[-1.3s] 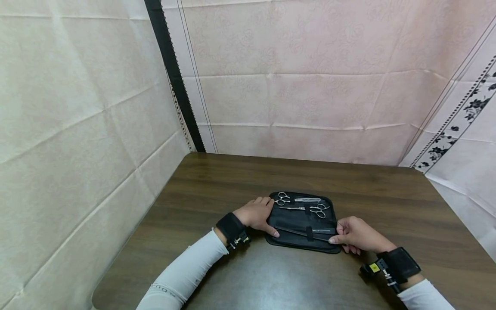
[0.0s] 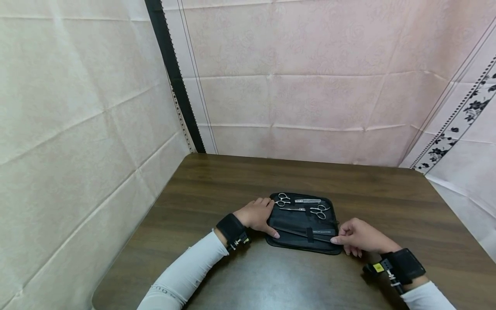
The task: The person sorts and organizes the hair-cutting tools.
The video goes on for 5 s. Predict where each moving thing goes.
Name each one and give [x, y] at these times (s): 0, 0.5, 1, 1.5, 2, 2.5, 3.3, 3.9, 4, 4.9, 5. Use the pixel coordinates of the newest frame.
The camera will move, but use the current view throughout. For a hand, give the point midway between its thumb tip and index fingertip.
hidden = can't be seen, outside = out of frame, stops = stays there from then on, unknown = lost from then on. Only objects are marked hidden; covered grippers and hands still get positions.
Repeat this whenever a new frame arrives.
right hand: [337, 244] [341, 249] [338, 248] [332, 244] [336, 247] [335, 244] [337, 225] [329, 201] [328, 200] stops

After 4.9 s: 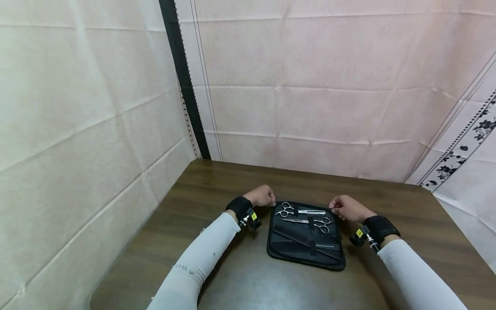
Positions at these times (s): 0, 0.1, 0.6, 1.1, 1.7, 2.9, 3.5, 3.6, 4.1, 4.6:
black zippered tool case: [306, 235] [306, 235] [305, 231] [304, 217] [303, 212] [302, 218] [303, 223] stops
left hand: [271, 205] [272, 205] [273, 201] [275, 188] [275, 185] [274, 194] [272, 205] [272, 207] [269, 219] [269, 226]
right hand: [330, 211] [329, 210] [329, 206] [327, 194] [328, 189] [331, 202] [332, 216] [332, 219] [329, 232] [327, 239]

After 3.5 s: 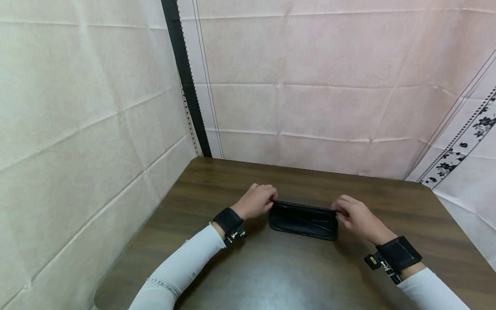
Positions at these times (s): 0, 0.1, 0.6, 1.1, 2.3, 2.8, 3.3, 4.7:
left hand: [273, 202] [273, 204] [271, 216] [271, 223] [303, 220] stops
right hand: [333, 213] [333, 216] [330, 229] [328, 235] [340, 219] stops

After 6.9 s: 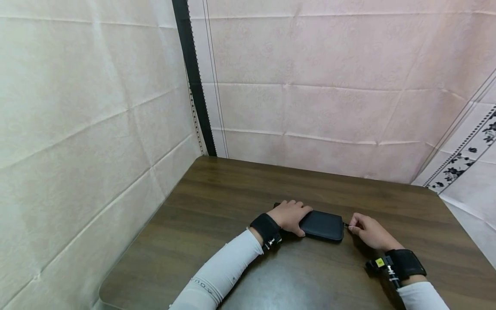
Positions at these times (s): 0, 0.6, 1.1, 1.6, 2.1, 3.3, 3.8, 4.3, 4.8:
black zippered tool case: [308, 223] [309, 223] [309, 223] [309, 223] [308, 223] [302, 211] stops
right hand: [349, 230] [349, 229] [350, 231] [351, 233] [350, 237] [330, 207] [325, 202] [327, 203] [329, 206]

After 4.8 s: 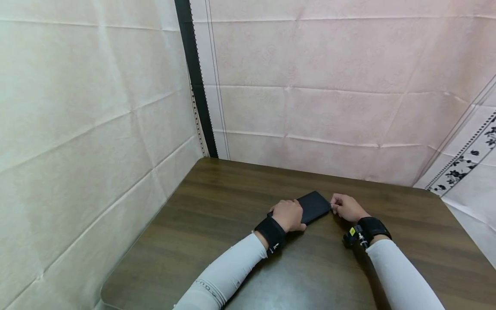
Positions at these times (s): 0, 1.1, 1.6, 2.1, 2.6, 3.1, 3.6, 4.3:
right hand: [331, 208] [331, 212] [331, 213] [330, 214] [329, 216] [329, 217] [327, 219] [325, 220]

